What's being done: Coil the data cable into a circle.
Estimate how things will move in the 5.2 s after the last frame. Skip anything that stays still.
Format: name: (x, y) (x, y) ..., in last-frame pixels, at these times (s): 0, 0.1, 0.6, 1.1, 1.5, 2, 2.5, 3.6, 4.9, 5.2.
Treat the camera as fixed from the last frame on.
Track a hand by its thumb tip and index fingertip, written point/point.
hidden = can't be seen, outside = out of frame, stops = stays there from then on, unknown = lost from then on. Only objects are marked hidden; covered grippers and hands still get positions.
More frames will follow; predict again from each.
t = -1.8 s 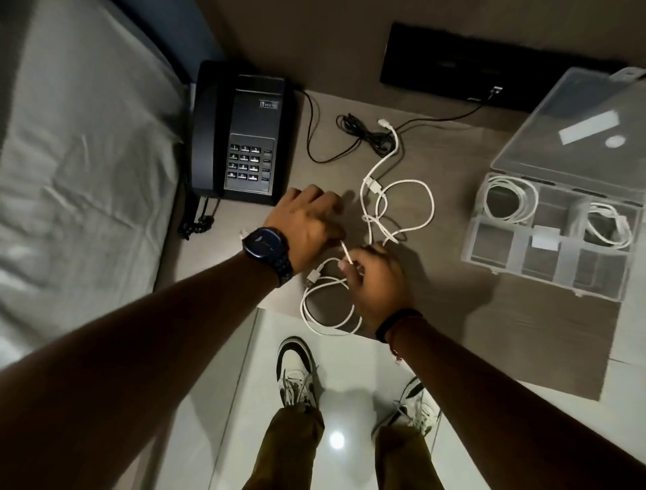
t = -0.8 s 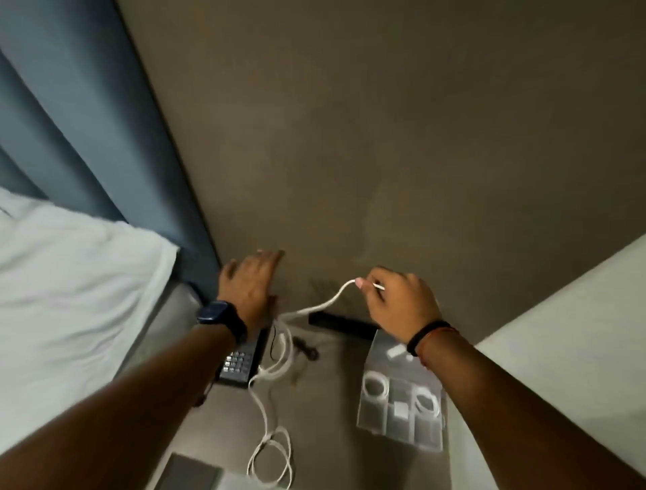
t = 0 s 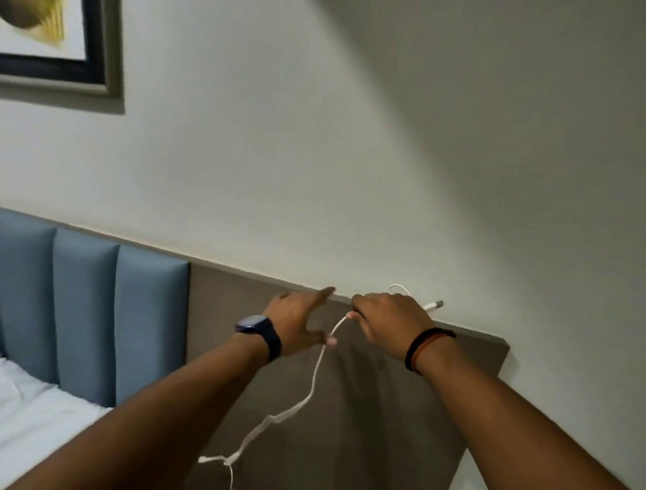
white data cable: (303, 402) (313, 382) (314, 276) (282, 267) (310, 293) (364, 337) (355, 333) (371, 237) (436, 249) (394, 255)
left hand: (333, 334)/(331, 292) (357, 319)/(351, 310) (309, 275)/(312, 284) (274, 269)/(271, 274) (309, 295)/(310, 280) (392, 263)/(392, 296) (370, 260)/(365, 282) (364, 220)/(349, 264) (384, 230)/(342, 261) (363, 199)/(328, 231)
right hand: (347, 305)/(353, 306) (351, 297)/(357, 298) (423, 299)/(418, 294) (418, 313)/(366, 263) (435, 285)/(401, 255) (432, 256)/(425, 254) (401, 168)/(376, 179) (450, 136)/(436, 164) (525, 179)/(517, 173) (411, 231)/(424, 286)

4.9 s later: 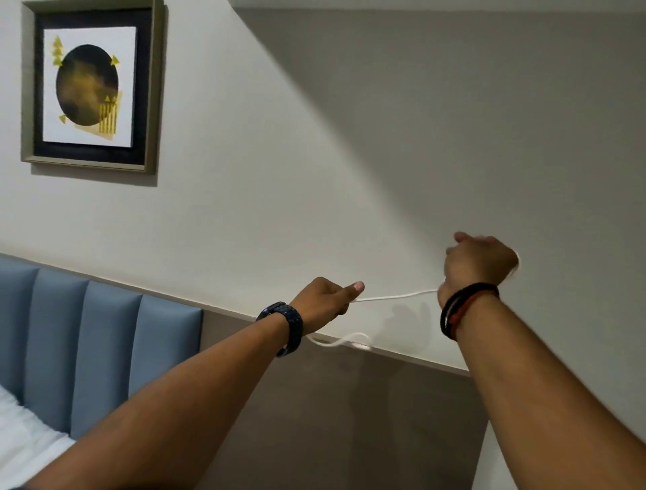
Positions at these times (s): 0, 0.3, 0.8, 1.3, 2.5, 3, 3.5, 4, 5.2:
white data cable: (404, 295) (372, 300) (398, 265) (369, 310) (408, 280) (394, 328) (399, 318) (388, 315) (369, 327)
left hand: (363, 280)/(329, 306) (346, 256)/(318, 282) (359, 275)/(338, 313) (358, 282)/(328, 307) (384, 315)/(383, 312) (368, 310)/(367, 305) (381, 311)/(385, 310) (375, 305)/(379, 307) (361, 312)/(364, 317)
right hand: (466, 239)/(461, 234) (384, 281)/(400, 326) (424, 206)/(425, 215) (371, 288)/(400, 337) (387, 283)/(394, 300) (381, 303)/(390, 329) (396, 298)/(408, 314) (394, 300)/(383, 309) (381, 314)/(376, 325)

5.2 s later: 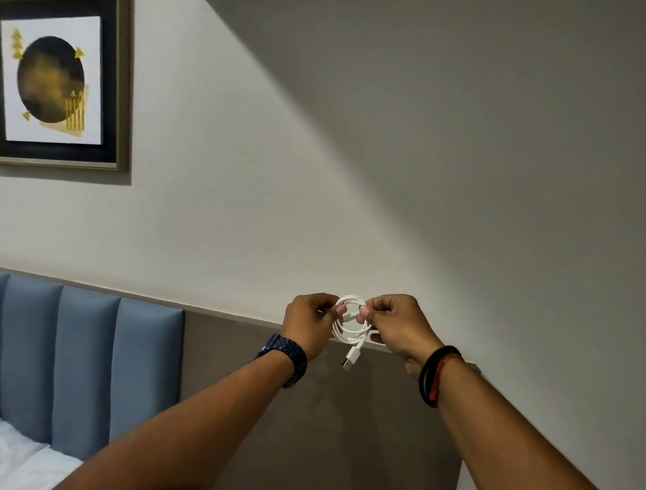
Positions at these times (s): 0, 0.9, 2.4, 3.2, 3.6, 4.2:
white data cable: (350, 320) (358, 313) (337, 319) (346, 327) (351, 328) (352, 330)
left hand: (342, 306)/(345, 310) (344, 301)/(348, 302) (324, 303)/(324, 314) (337, 313)/(339, 322) (342, 313)/(344, 320) (333, 331)/(350, 335)
right hand: (362, 307)/(356, 318) (344, 310)/(361, 297) (354, 319)/(360, 328) (371, 329)/(371, 348) (358, 325)/(363, 339) (361, 327)/(361, 333)

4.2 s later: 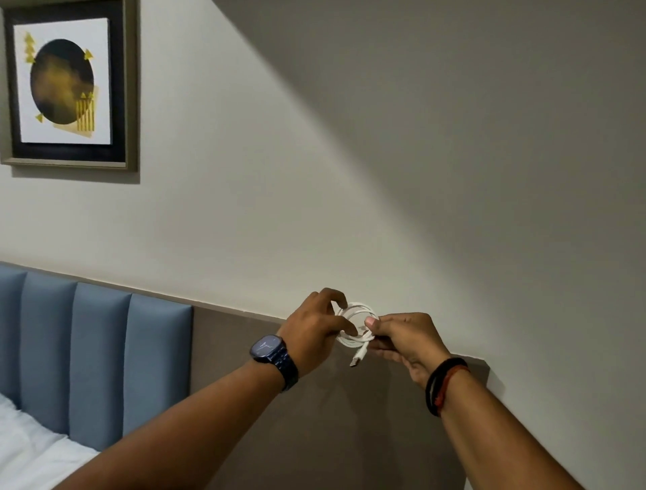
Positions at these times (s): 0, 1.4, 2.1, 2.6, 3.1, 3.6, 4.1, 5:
white data cable: (356, 325) (354, 308) (362, 302) (360, 296) (353, 302) (353, 331) (347, 342) outside
left hand: (337, 326)/(354, 330) (352, 305)/(356, 308) (363, 300)/(359, 291) (362, 301)/(364, 284) (355, 300)/(348, 310) (355, 338)/(352, 335) (340, 340)/(330, 330) outside
right hand: (365, 322)/(366, 328) (362, 314)/(361, 319) (368, 312)/(368, 315) (368, 310)/(366, 307) (359, 313)/(359, 312) (363, 331)/(363, 330) (358, 348)/(360, 345) outside

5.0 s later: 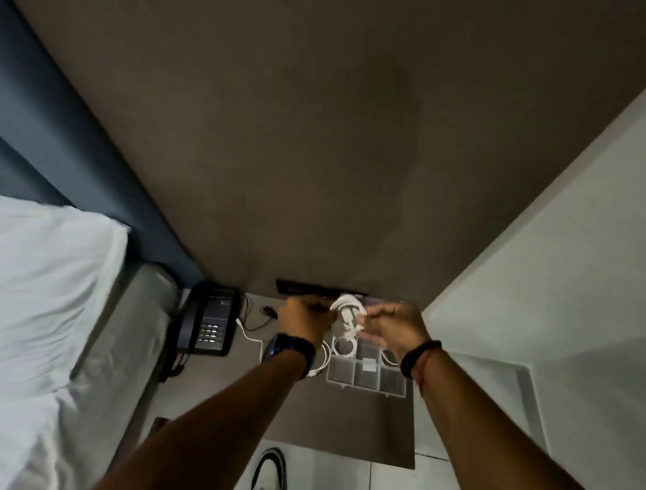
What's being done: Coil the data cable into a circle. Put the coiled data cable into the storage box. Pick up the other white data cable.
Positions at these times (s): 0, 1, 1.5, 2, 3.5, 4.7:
white data cable: (348, 312) (341, 371) (341, 375) (341, 377) hidden hidden
white data cable: (321, 356) (321, 356) (321, 356) (321, 356) (293, 337) hidden
left hand: (336, 315)/(334, 312) (334, 364)/(333, 364) (331, 377)/(330, 376) (337, 377)/(335, 373) (298, 341)/(302, 338) unknown
right hand: (357, 321)/(362, 316) (347, 371)/(349, 368) (351, 377)/(353, 378) (350, 380)/(352, 380) (319, 342)/(316, 340) unknown

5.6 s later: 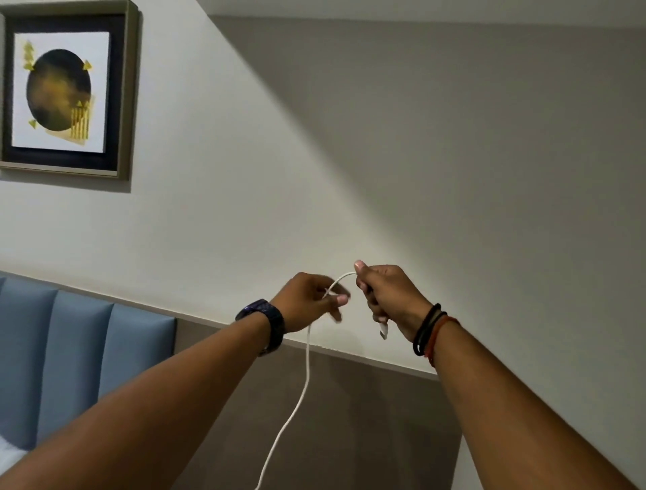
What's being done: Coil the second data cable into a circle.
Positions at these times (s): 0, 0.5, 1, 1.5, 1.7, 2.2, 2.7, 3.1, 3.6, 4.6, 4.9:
white data cable: (307, 369) (309, 351) (262, 379) (317, 283) (306, 273) (378, 285) (328, 220) (422, 239) (324, 242) (337, 264) (356, 263)
left hand: (348, 297)/(349, 293) (331, 254)/(332, 287) (336, 276)/(327, 302) (320, 254)/(287, 282) (303, 242)/(279, 273) (321, 266)/(288, 296) (291, 230)/(269, 266) (323, 257)/(291, 285) (300, 244)/(289, 288) (313, 243)/(321, 269) (333, 267)/(343, 265)
right hand: (358, 260)/(366, 289) (342, 226)/(312, 233) (359, 194)/(345, 198) (338, 275)/(355, 327) (326, 254)/(347, 302) (414, 214)/(424, 217) (339, 179)/(341, 235) (396, 216)/(396, 232) (329, 198)/(331, 252) (337, 235)/(362, 272) (360, 237)/(381, 276)

